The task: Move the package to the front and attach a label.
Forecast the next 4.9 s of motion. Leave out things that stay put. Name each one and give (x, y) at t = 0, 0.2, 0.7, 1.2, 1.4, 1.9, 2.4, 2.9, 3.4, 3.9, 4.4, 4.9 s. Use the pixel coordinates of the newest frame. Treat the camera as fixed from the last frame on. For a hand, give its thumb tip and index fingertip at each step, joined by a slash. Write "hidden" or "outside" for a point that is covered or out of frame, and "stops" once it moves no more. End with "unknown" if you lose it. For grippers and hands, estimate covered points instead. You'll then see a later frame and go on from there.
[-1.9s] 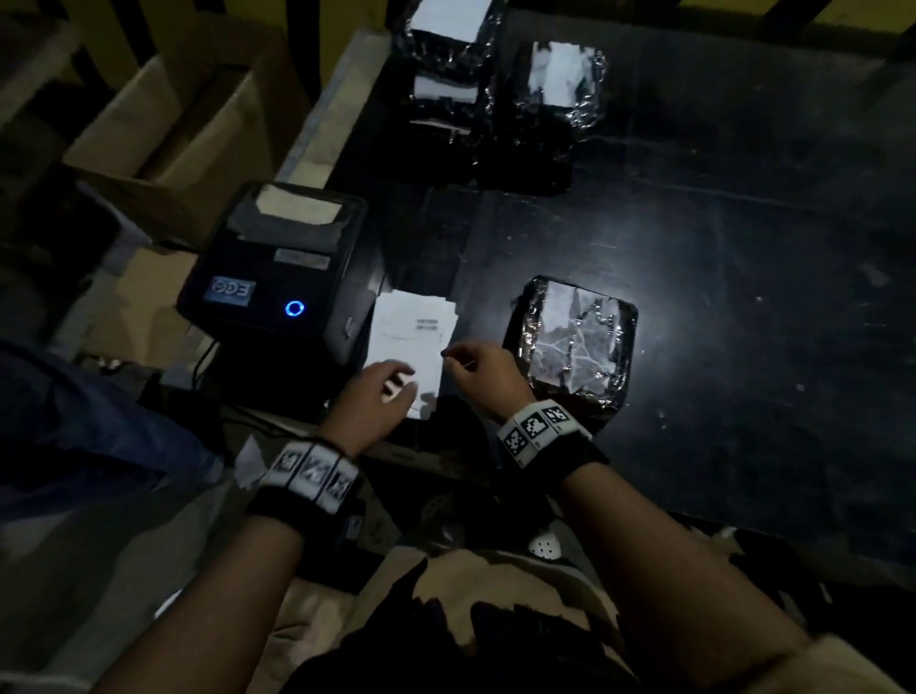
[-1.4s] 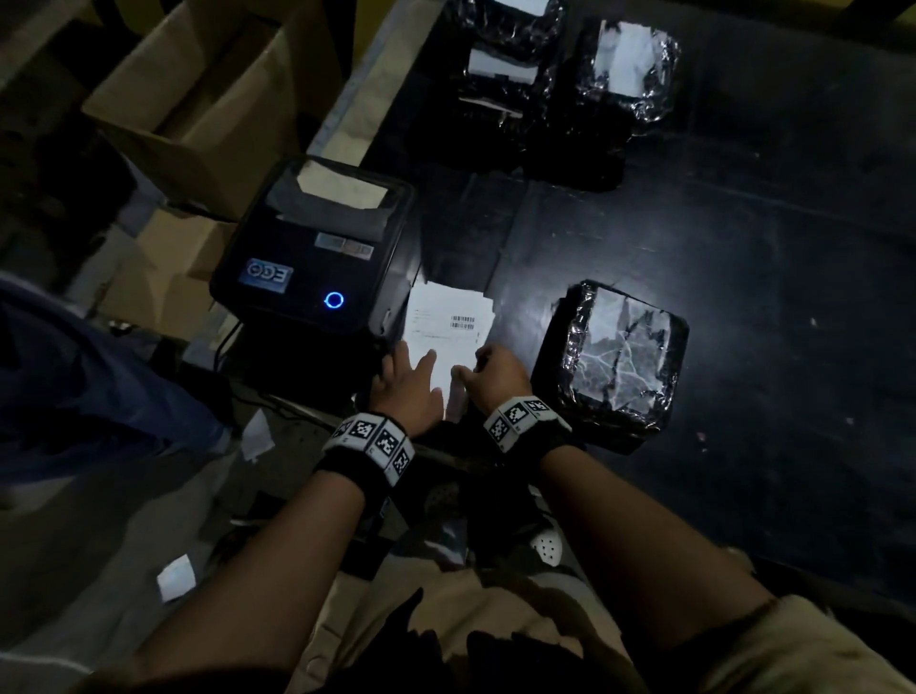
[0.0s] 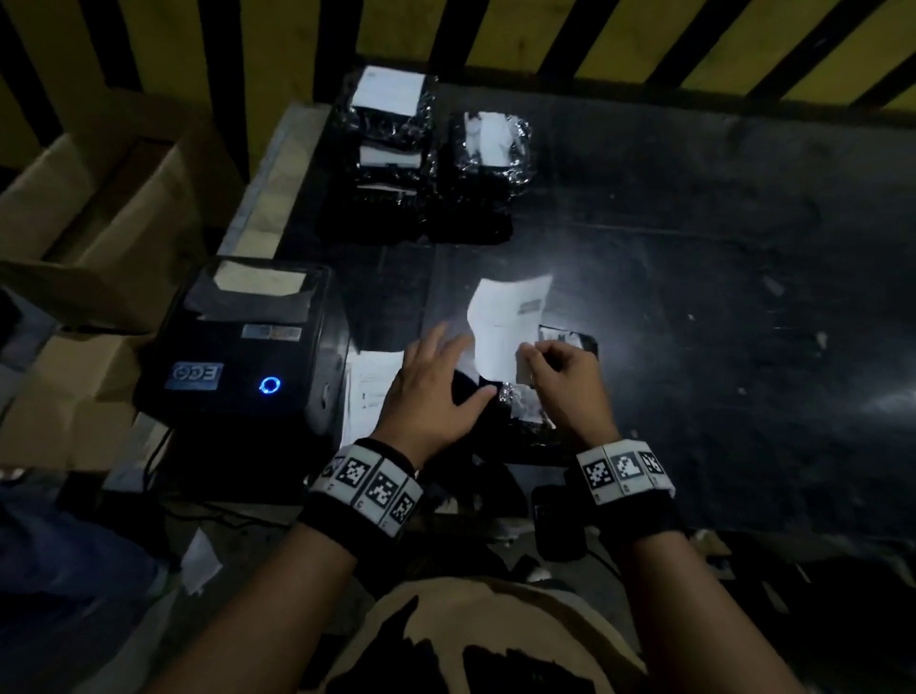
white shipping label: (508, 326) (557, 319) (617, 334) (618, 308) (618, 308) (617, 306) (616, 309) (630, 314) (615, 310) (578, 308) (549, 296) (566, 323)
white label backing paper: hidden hidden hidden hidden hidden hidden hidden hidden hidden (700, 350) (676, 383) (660, 382)
left hand: (492, 382)/(468, 332) (546, 377)/(516, 306) (613, 357)/(609, 319) (612, 340)/(616, 328) (613, 339)/(616, 326) (613, 339)/(615, 325) (612, 342)/(615, 332) (573, 310)/(583, 321) (544, 290)/(554, 300) (508, 278)/(516, 293) (523, 287)/(529, 295) (546, 318)/(552, 325)
right hand: (526, 342)/(520, 362) (571, 342)/(562, 363) (616, 336)/(606, 344) (624, 337)/(610, 339) (624, 337)/(617, 339) (621, 340)/(611, 342) (616, 344)/(607, 344) (625, 334)/(609, 337) (654, 331)/(648, 343) (732, 351)/(719, 367) (659, 369)/(660, 376) (593, 267)/(580, 283)

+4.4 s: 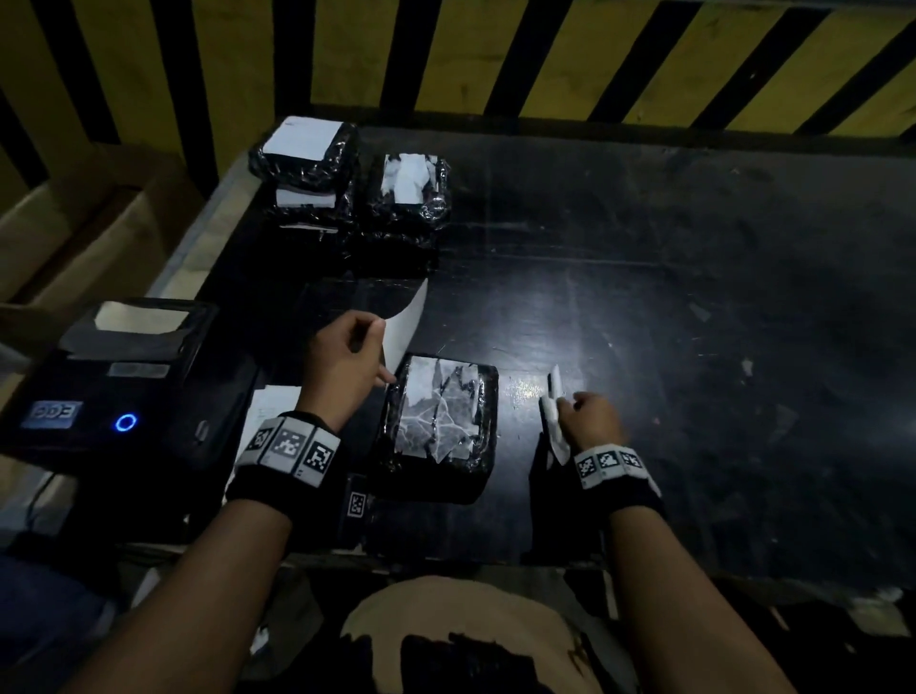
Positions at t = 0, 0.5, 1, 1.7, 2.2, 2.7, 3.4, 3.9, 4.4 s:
white shipping label: (402, 329) (431, 356) (433, 347) (444, 391) (442, 397) (440, 400) (438, 407) stops
white label backing paper: (554, 415) (511, 386) stops
left hand: (378, 321)/(386, 328) (401, 352)/(409, 358) (411, 391)/(400, 364) (397, 421)/(400, 401) (402, 430)/(403, 405) (402, 429)/(405, 406) (400, 434)/(408, 413) stops
right hand: (559, 399)/(568, 407) (466, 299)/(466, 315) (474, 310)/(469, 317) (481, 339)/(472, 344) (474, 360)/(474, 354) (477, 366)/(479, 353) (474, 375)/(468, 370) (469, 379)/(464, 376) (481, 375)/(483, 367)

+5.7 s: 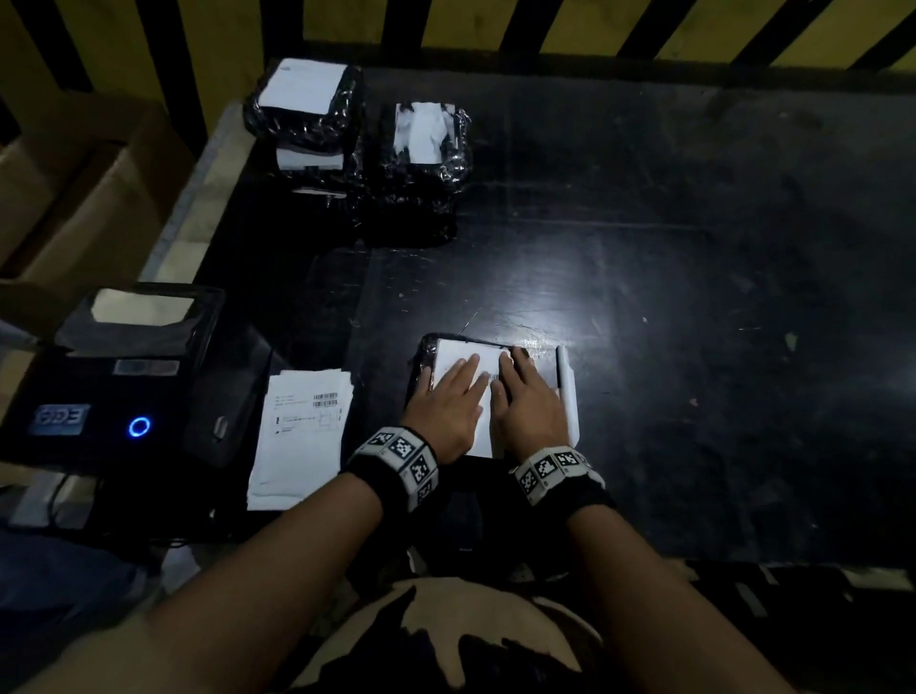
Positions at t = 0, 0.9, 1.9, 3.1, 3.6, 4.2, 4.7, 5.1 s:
black plastic-wrapped package: (474, 399) (474, 399) (474, 399) (467, 401) (449, 387) (510, 277) (516, 272) (521, 268)
white shipping label: (475, 396) (471, 399) (468, 398) (464, 397) (445, 383) (506, 274) (512, 266) (517, 259)
left hand: (478, 401)/(485, 366) (452, 385)/(455, 349) (453, 396)/(465, 366) (413, 430)/(406, 401) (382, 434)/(386, 407) unknown
right hand: (497, 378)/(503, 350) (505, 370)/(514, 344) (480, 437)/(486, 405) (485, 420)/(499, 426) (472, 405)/(481, 411) (530, 290)/(533, 302) unknown

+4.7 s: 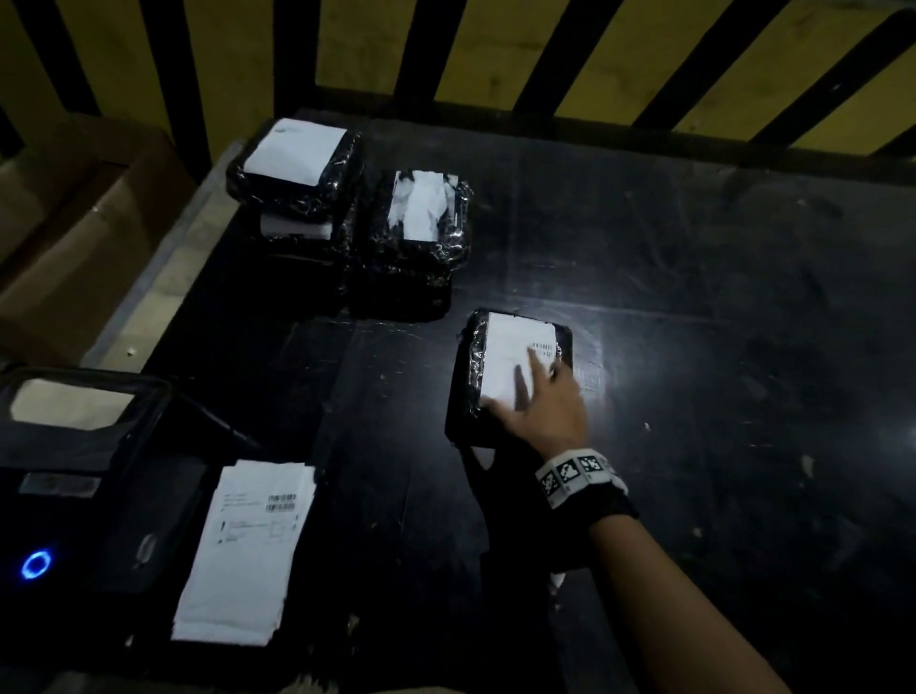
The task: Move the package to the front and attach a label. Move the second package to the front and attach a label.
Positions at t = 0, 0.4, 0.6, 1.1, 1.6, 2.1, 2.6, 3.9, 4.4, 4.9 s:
black plastic-wrapped package: (424, 216) (424, 216) (424, 216) hidden hidden hidden hidden (419, 515) (428, 518) (428, 518)
white shipping label: (245, 551) (245, 551) (245, 551) (245, 551) (245, 551) (245, 551) (245, 551) (245, 551) (245, 551) (246, 529)

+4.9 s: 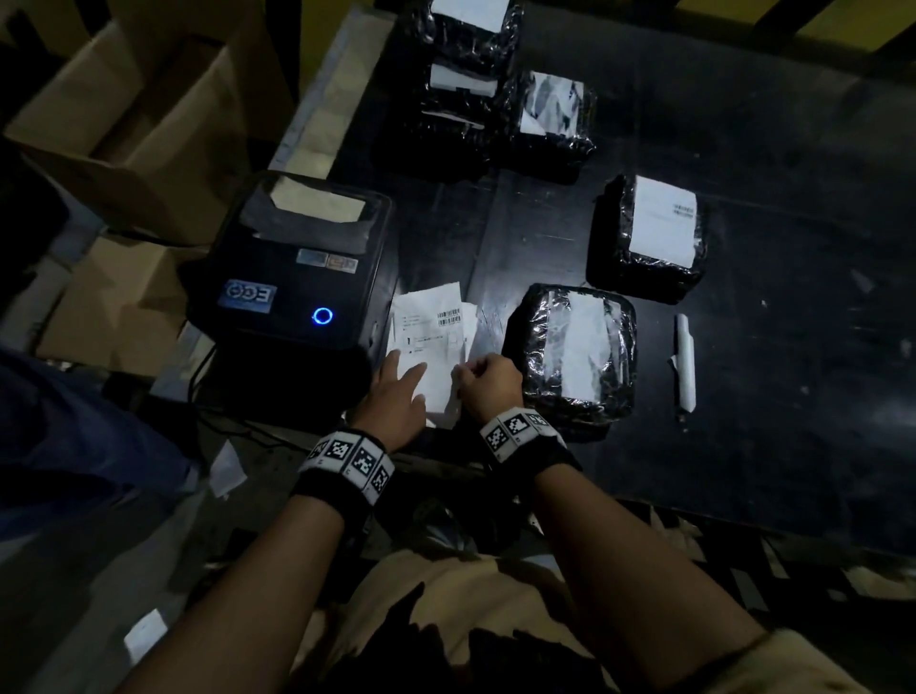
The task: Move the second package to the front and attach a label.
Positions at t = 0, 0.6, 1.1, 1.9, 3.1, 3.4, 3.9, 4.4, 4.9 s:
white shipping label: (429, 343) (485, 309) (571, 302) (641, 273) (636, 270) (634, 273) (662, 257) (625, 258) (637, 265)
left hand: (420, 393)/(421, 361) (478, 355)/(457, 303) (599, 318)/(597, 277) (663, 282)/(664, 267) (663, 277)/(670, 266) (666, 279)/(665, 275) (633, 241)/(639, 250) (629, 241)/(636, 251) (603, 216)/(609, 229)
right hand: (460, 366)/(463, 375) (530, 307)/(518, 316) (612, 283)/(606, 296) (680, 274)/(666, 279) (665, 280)/(649, 277) (660, 281)/(648, 281) (668, 282)/(653, 290) (657, 264)/(645, 273) (728, 294)/(718, 303)

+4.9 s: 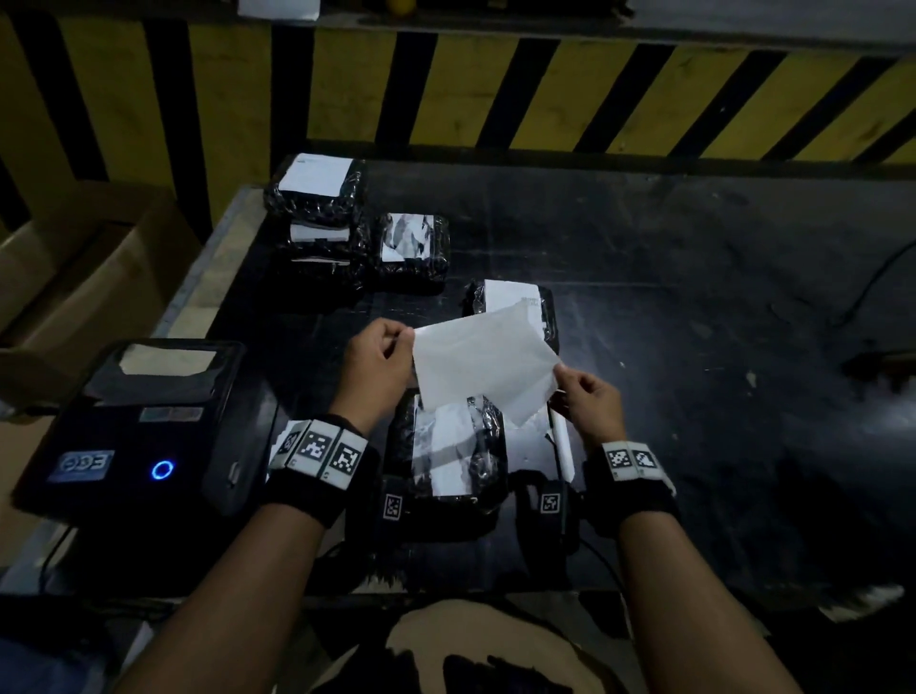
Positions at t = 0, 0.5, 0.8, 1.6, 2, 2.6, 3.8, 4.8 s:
white shipping label: (477, 358) (446, 340) (418, 346) (466, 372) (476, 362) (471, 359) (452, 433) (448, 438)
white label backing paper: (532, 386) (587, 359) (610, 368) hidden hidden hidden (583, 421) (583, 421)
left hand: (409, 330)/(414, 340) (376, 320)/(384, 330) (395, 322)/(403, 332) (448, 358)/(454, 363) (463, 386)/(464, 386) (432, 398)/(419, 367) (423, 460)/(418, 428) (421, 465)/(415, 437)
right hand: (557, 368)/(549, 378) (620, 374)/(613, 386) (628, 366)/(623, 372) (502, 313)/(497, 336) (500, 317)/(498, 334) (516, 311)/(508, 322) (477, 400)/(476, 396) (472, 402)/(471, 402)

